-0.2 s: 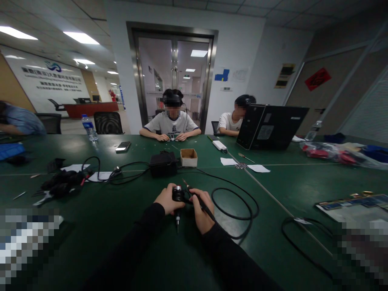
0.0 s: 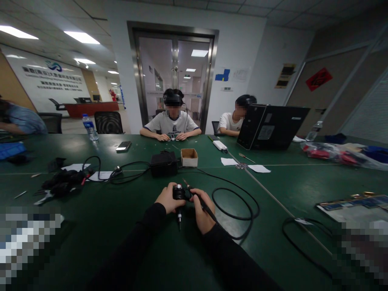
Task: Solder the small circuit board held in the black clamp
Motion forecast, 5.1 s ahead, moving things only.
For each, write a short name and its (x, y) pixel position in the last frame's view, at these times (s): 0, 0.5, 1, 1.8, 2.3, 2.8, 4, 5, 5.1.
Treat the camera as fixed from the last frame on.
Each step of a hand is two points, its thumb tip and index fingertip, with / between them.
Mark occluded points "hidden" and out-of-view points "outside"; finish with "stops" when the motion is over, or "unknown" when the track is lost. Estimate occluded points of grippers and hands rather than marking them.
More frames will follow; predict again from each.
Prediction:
left hand: (185, 203)/(178, 187) (175, 180)/(173, 182) (175, 179)/(179, 185) (175, 183)/(175, 180) stops

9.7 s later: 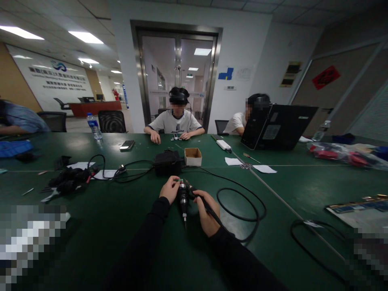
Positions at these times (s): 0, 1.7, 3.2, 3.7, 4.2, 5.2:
black corded soldering iron: (205, 203) hidden (225, 212) (234, 225) (225, 210) (219, 200)
black clamp with small circuit board: (184, 198) hidden hidden hidden (115, 247) (183, 203)
left hand: (178, 182)/(179, 180) (201, 207)/(206, 197) unknown

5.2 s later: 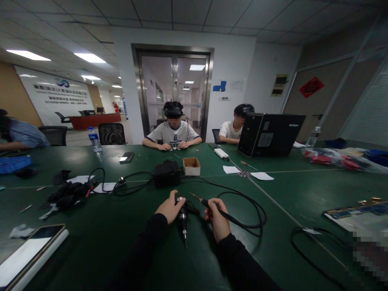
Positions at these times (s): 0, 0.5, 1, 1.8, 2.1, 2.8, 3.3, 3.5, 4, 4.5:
black corded soldering iron: (218, 210) (213, 210) (201, 215) stops
left hand: (184, 199)/(178, 193) (177, 193)/(182, 197) (177, 196)/(179, 192) stops
right hand: (209, 200)/(210, 204) (202, 203)/(204, 203) (192, 208)/(195, 212) stops

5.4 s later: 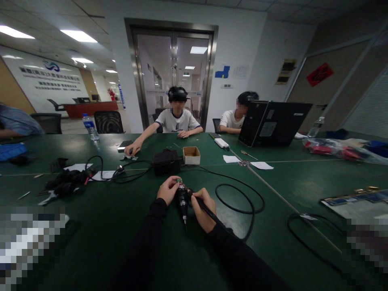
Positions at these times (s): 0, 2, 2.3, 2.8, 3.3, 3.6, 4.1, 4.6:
black corded soldering iron: (201, 204) (209, 200) (209, 200) (209, 200) (208, 201) stops
black clamp with small circuit board: (183, 200) hidden hidden hidden (104, 248) (152, 216) (182, 199) (180, 200)
right hand: (193, 196)/(194, 200) (200, 189)/(199, 191) (200, 188)/(198, 191) (200, 189)/(198, 191) (199, 189)/(198, 191) (199, 189)/(197, 191) (198, 189)/(197, 190) (196, 191)/(196, 191)

